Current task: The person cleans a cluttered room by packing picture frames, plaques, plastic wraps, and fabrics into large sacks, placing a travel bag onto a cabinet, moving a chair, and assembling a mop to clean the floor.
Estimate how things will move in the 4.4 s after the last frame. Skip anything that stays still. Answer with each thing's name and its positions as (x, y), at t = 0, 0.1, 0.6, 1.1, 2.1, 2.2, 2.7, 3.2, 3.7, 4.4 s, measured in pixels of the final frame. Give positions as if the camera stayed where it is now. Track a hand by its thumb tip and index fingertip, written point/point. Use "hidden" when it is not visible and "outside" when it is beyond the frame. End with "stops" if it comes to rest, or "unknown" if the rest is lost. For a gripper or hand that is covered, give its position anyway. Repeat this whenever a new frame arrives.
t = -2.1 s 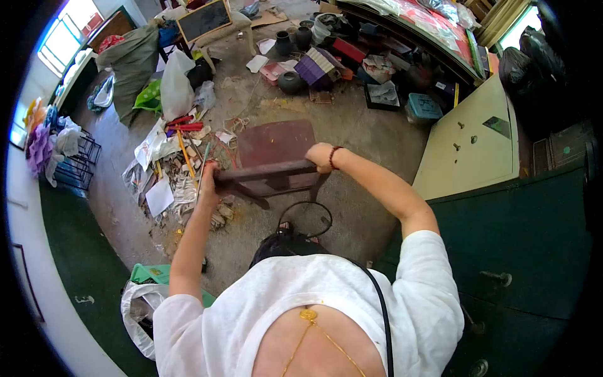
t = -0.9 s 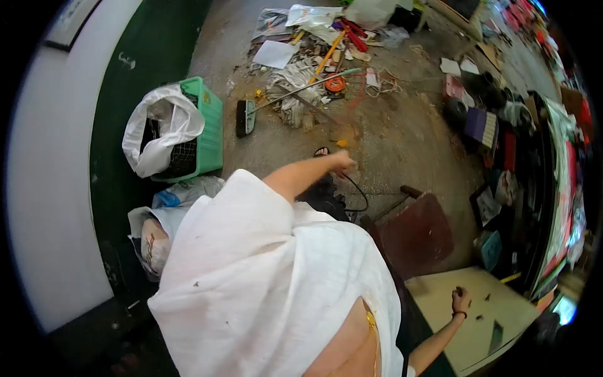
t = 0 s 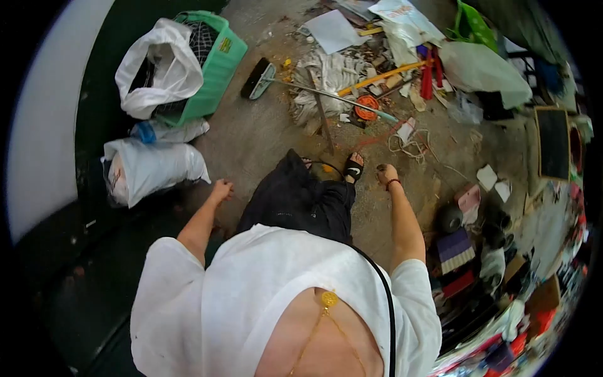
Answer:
teal broom with metal handle: (316, 91) (316, 91) (316, 91) (313, 101) (300, 99) (299, 99) (282, 110) (231, 73) (246, 97) (252, 74)
string mop with yellow handle: (363, 84) (363, 84) (363, 84) (363, 84) (352, 88) (351, 86) (325, 61) (262, 3) outside (522, 151)
dark brown wooden stick: (321, 111) (321, 111) (321, 111) (321, 111) (324, 110) (322, 108) (275, 92) (189, 27) (222, 63) hidden
left hand: (233, 183)/(232, 183) (243, 193)/(242, 193) (315, 129)/(313, 131) (335, 116)/(334, 121) (319, 108)/(320, 111) (317, 106)/(317, 109) (274, 91)/(273, 94) (223, 58)/(220, 66) (224, 62)/(218, 73) (275, 69)/(280, 68)
right hand: (380, 171)/(379, 168) (385, 162)/(384, 159) (378, 120)/(381, 112) (357, 127)/(358, 127) (367, 76)/(366, 79) (366, 73)/(365, 77) (337, 52)/(337, 56) outside outside (565, 162)/(557, 162)

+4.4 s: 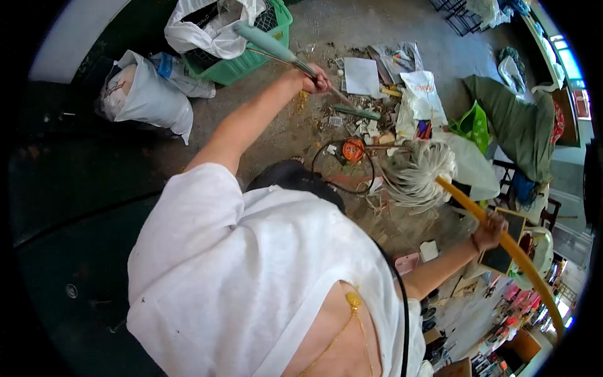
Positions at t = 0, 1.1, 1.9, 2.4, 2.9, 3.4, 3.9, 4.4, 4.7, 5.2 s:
teal broom with metal handle: (309, 73) (178, 144) (171, 119) (195, 104) (192, 82) (201, 54) stops
string mop with yellow handle: (471, 207) (291, 96) (217, 60) (326, 54) (272, 42) (177, 86) (162, 126) (241, 138) (267, 132) (214, 80)
left hand: (328, 79)/(331, 80) (166, 141)/(171, 141) (153, 110)/(155, 108) (172, 91)/(174, 93) (152, 56)/(160, 55) (219, 90)/(220, 71) (178, 137)/(174, 132) (274, 152)/(275, 144) (327, 162)/(332, 150) (278, 134)/(282, 116)
right hand: (505, 225)/(498, 225) (309, 70)/(307, 80) (266, 3)/(269, 14) outside unknown

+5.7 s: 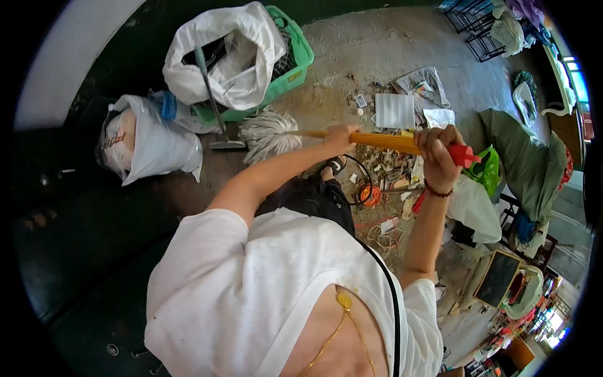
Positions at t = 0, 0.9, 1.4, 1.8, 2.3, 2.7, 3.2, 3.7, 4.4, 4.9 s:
string mop with yellow handle: (358, 139) (454, 107) (496, 91) (449, 13) (366, 21) (395, 55) (443, 87) (420, 69) (403, 51) (362, 47)
left hand: (360, 145)/(362, 137) (449, 132)/(453, 127) (517, 154)/(523, 152) (447, 38)/(454, 34) (362, 46)/(367, 39) (397, 92)/(402, 88) (432, 118)/(441, 111) (309, 71)/(308, 69) (304, 65)/(303, 66) (303, 66)/(302, 66)
right hand: (446, 148)/(449, 150) (489, 123)/(496, 133) unknown

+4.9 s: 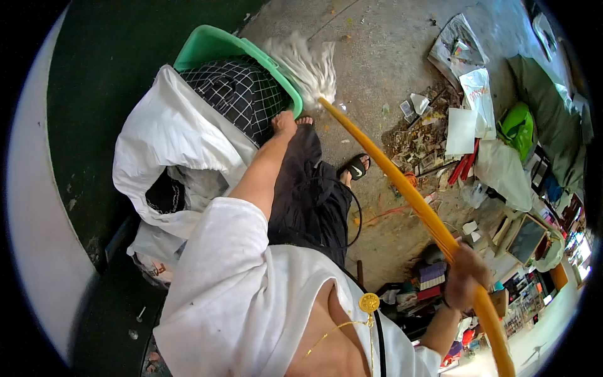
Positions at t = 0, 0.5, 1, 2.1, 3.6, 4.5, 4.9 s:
string mop with yellow handle: (396, 177) (442, 225) (532, 313) (561, 105) hidden hidden hidden
green plastic basket holding white sack: (215, 115) (215, 116) (215, 89) stops
grey plastic wrapper: (458, 49) (458, 49) (458, 49) (458, 49) (458, 49) hidden (487, 66)
left hand: (290, 121)/(289, 119) (294, 116)/(291, 116) (388, 133)/(378, 95) (518, 93)/(518, 81) unknown
right hand: (476, 285)/(479, 276) (460, 344)/(466, 345) unknown

